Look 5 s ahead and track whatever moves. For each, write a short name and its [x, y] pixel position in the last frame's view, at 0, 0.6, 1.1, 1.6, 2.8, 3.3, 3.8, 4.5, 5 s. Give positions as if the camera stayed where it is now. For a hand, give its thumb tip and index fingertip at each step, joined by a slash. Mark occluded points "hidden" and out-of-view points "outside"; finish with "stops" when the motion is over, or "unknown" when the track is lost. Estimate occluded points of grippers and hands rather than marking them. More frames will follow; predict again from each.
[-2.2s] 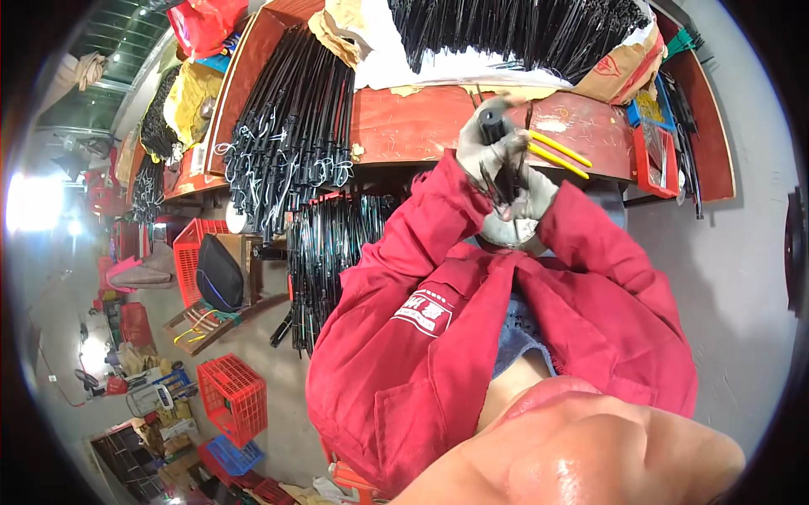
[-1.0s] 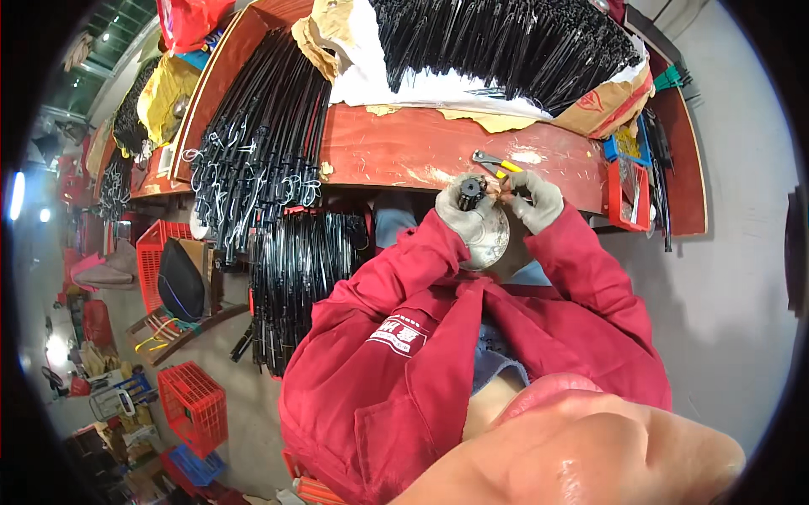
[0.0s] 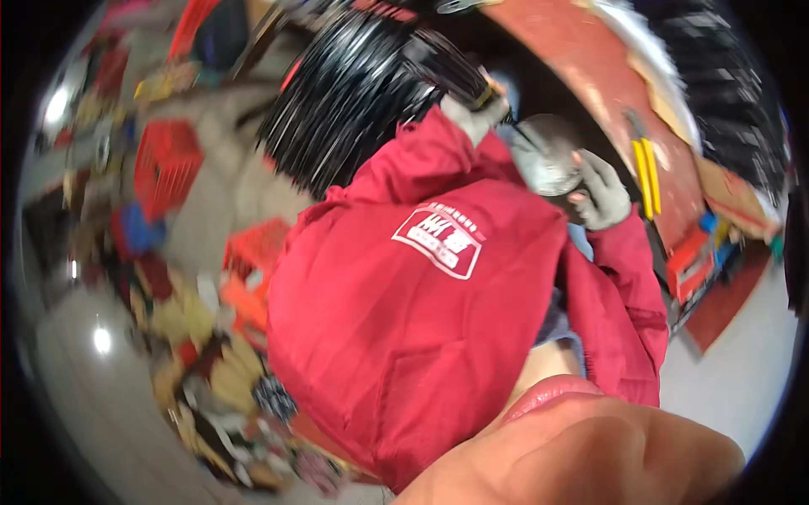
bundle of black umbrella ribs: hidden hidden hidden hidden [647, 31] [650, 41] [640, 37] [604, 24] [630, 82]
left hand: [492, 110]/[486, 86] [327, 116]/[338, 117] outside [612, 1]/outside [645, 21]/[646, 14] [643, 20]/[638, 10] [650, 24]/[652, 26] [605, 4]/[613, 7] [632, 64]/[632, 65]
right hand: [571, 196]/[574, 158] [535, 186]/[529, 157] [623, 30]/[624, 20] [623, 10]/[624, 14] [655, 50]/[657, 51] [653, 54]/[659, 51] [698, 61]/[693, 55] [611, 105]/[614, 92] [648, 111]/[656, 95]

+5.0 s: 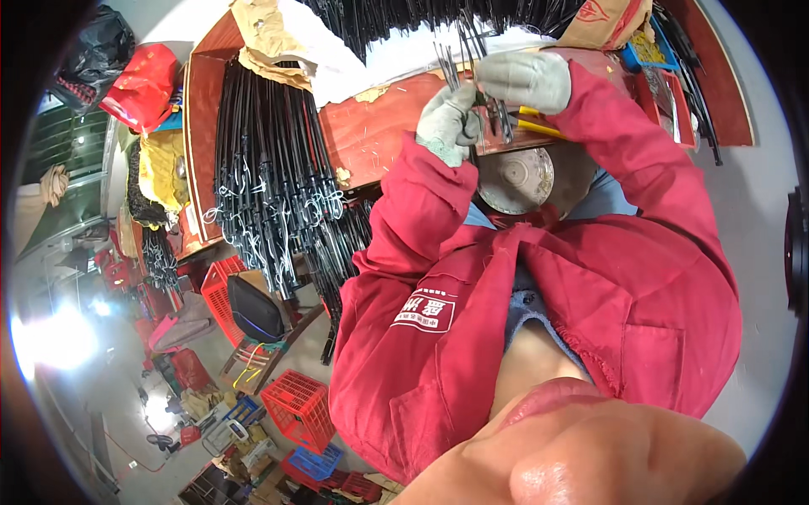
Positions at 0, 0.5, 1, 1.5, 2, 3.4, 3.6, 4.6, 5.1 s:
bundle of black umbrella ribs: [463, 98] [451, 86] [459, 91] [461, 99] [433, 72] [495, 149] [495, 156] [501, 173] [504, 180]
left hand: [444, 87]/[448, 84] [461, 97]/[463, 88] [480, 103]/[476, 90] [477, 114]/[474, 102] [448, 72]/[451, 65] [500, 170]/[509, 167] [494, 172]/[506, 175] [538, 236]/[532, 205] [515, 131]/[508, 102]
right hand: [500, 90]/[482, 77] outside outside outside [496, 30]/[501, 24] [496, 141]/[493, 146] [492, 140]/[494, 148] [512, 228]/[503, 217] [511, 230]/[505, 228]

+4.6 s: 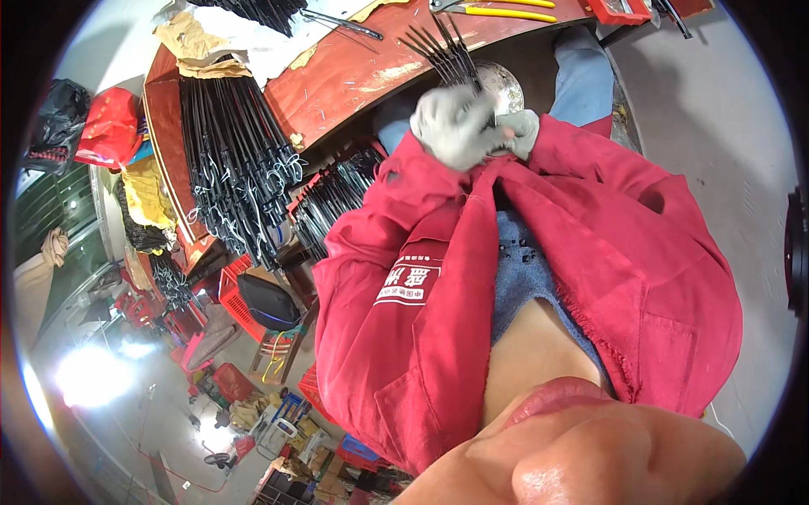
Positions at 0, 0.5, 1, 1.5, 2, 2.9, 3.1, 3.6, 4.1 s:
bundle of black umbrella ribs: [458, 78] [466, 89] [457, 81] [429, 61] [447, 43] [459, 49] [461, 49] [476, 46] [461, 46]
left hand: [512, 128]/[484, 86] [456, 31]/[440, 8] [443, 48]/[431, 33] [429, 42]/[423, 27] [449, 25]/[448, 14] [457, 31]/[455, 18] [459, 31]/[455, 17] [472, 31]/[477, 19] [457, 31]/[466, 16]
right hand: [492, 139]/[480, 131] [494, 144]/[488, 144] [492, 120]/[485, 113] outside outside [495, 16]/[472, 6] [492, 17]/[471, 7] [492, 18]/[472, 11] [491, 17]/[464, 9]

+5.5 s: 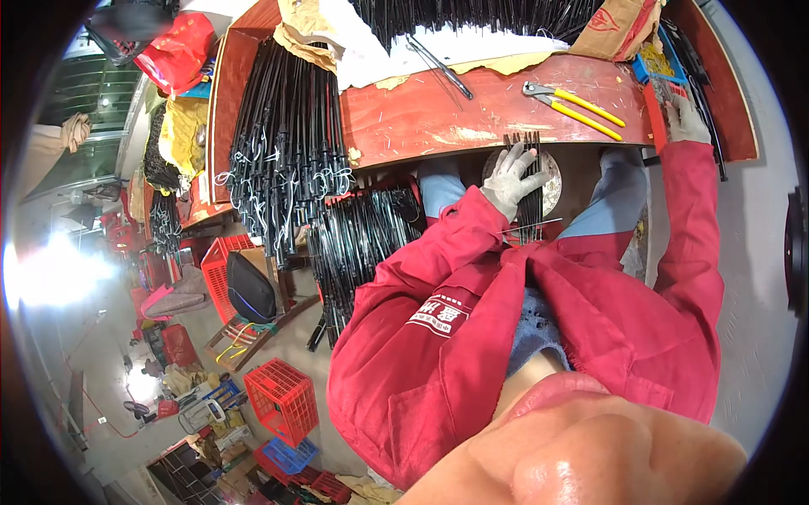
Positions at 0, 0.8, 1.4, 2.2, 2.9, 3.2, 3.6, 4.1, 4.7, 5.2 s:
bundle of black umbrella ribs: [526, 189] [529, 193] [530, 196] [539, 190] [536, 198] [531, 194] [533, 199] [536, 190] [515, 111] [541, 89]
thin metal wire: [532, 226] [529, 235] [528, 241] [538, 244] [537, 252] [530, 248] [534, 251] [536, 238] hidden hidden
left hand: [528, 193]/[546, 178] [529, 200]/[542, 185] [533, 198]/[544, 188] [540, 201]/[552, 189] [537, 204]/[553, 192] [536, 198]/[550, 190] [538, 197]/[549, 188] [537, 195]/[548, 185] [505, 103]/[513, 87] [512, 99]/[505, 82]
right hand: [672, 108]/[672, 99] [661, 109]/[661, 95] [549, 136]/[547, 131] [557, 138]/[552, 133] [555, 144]/[546, 139] [549, 133]/[542, 127] [542, 140]/[533, 132] [564, 139]/[555, 132] [554, 133]/[536, 137] [536, 71]/[525, 60]

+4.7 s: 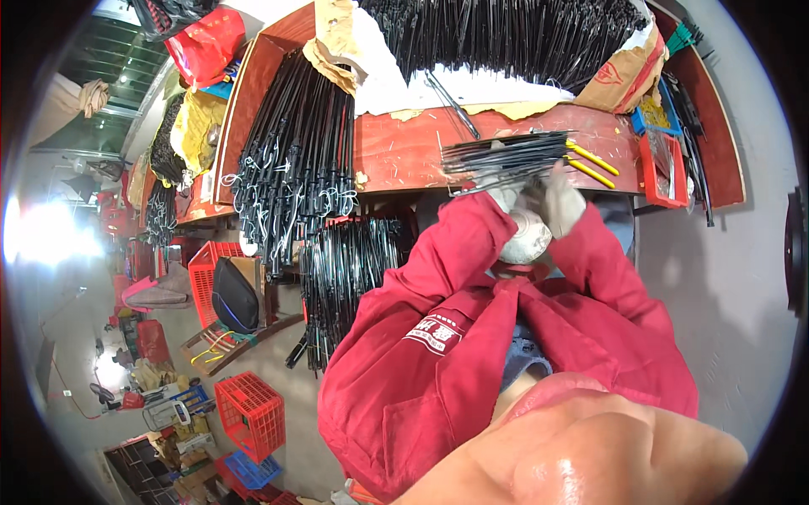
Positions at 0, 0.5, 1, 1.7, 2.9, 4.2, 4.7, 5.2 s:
bundle of black umbrella ribs: [506, 158] [532, 138] [521, 143] [552, 140] [539, 148] [526, 141] [516, 134] [497, 152]
black umbrella shaft: hidden hidden hidden [301, 144] [317, 115] [531, 107] [477, 74] [472, 100]
left hand: [497, 149]/[506, 135] [503, 147]/[499, 130] [492, 122]/[494, 114] [302, 180]/[295, 174] [324, 138]/[333, 130] [505, 149]/[497, 118] [492, 98]/[479, 70] [477, 128]/[471, 91]
right hand: [540, 180]/[523, 183] [529, 120]/[520, 109] [520, 150]/[509, 128] [548, 145]/[540, 125] [532, 153]/[523, 131] [526, 139]/[511, 110] [514, 138]/[506, 118] [493, 158]/[488, 140]

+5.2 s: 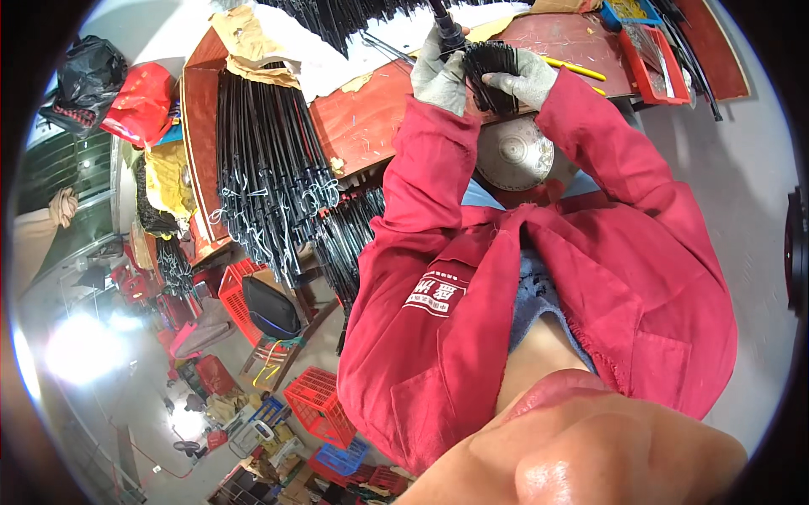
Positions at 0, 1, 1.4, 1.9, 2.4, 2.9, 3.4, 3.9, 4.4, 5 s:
bundle of black umbrella ribs: [492, 73] [491, 81] [486, 84] [488, 79] [512, 75] [492, 72] [481, 76] [477, 68] [469, 75] [458, 75]
black umbrella shaft: [447, 28] [447, 34] [443, 41] [466, 30] [494, 17] [454, 35] [448, 44] [443, 29] [428, 30] [407, 33]
left hand: [463, 55]/[442, 19] [454, 67]/[455, 43] [447, 74]/[454, 51] [470, 57]/[485, 41] [478, 58]/[461, 32] [513, 78]/[461, 44] [503, 87]/[477, 49] [499, 67]/[473, 39] [475, 59]/[458, 38] [454, 51]/[450, 36]
right hand: [490, 81]/[478, 63] [493, 82]/[488, 65] [489, 91]/[488, 71] [495, 82]/[485, 65] [510, 74]/[498, 63] [510, 90]/[506, 74] [499, 85]/[486, 72] [459, 82]/[449, 55] [515, 57]/[510, 40] [508, 75]/[499, 66]

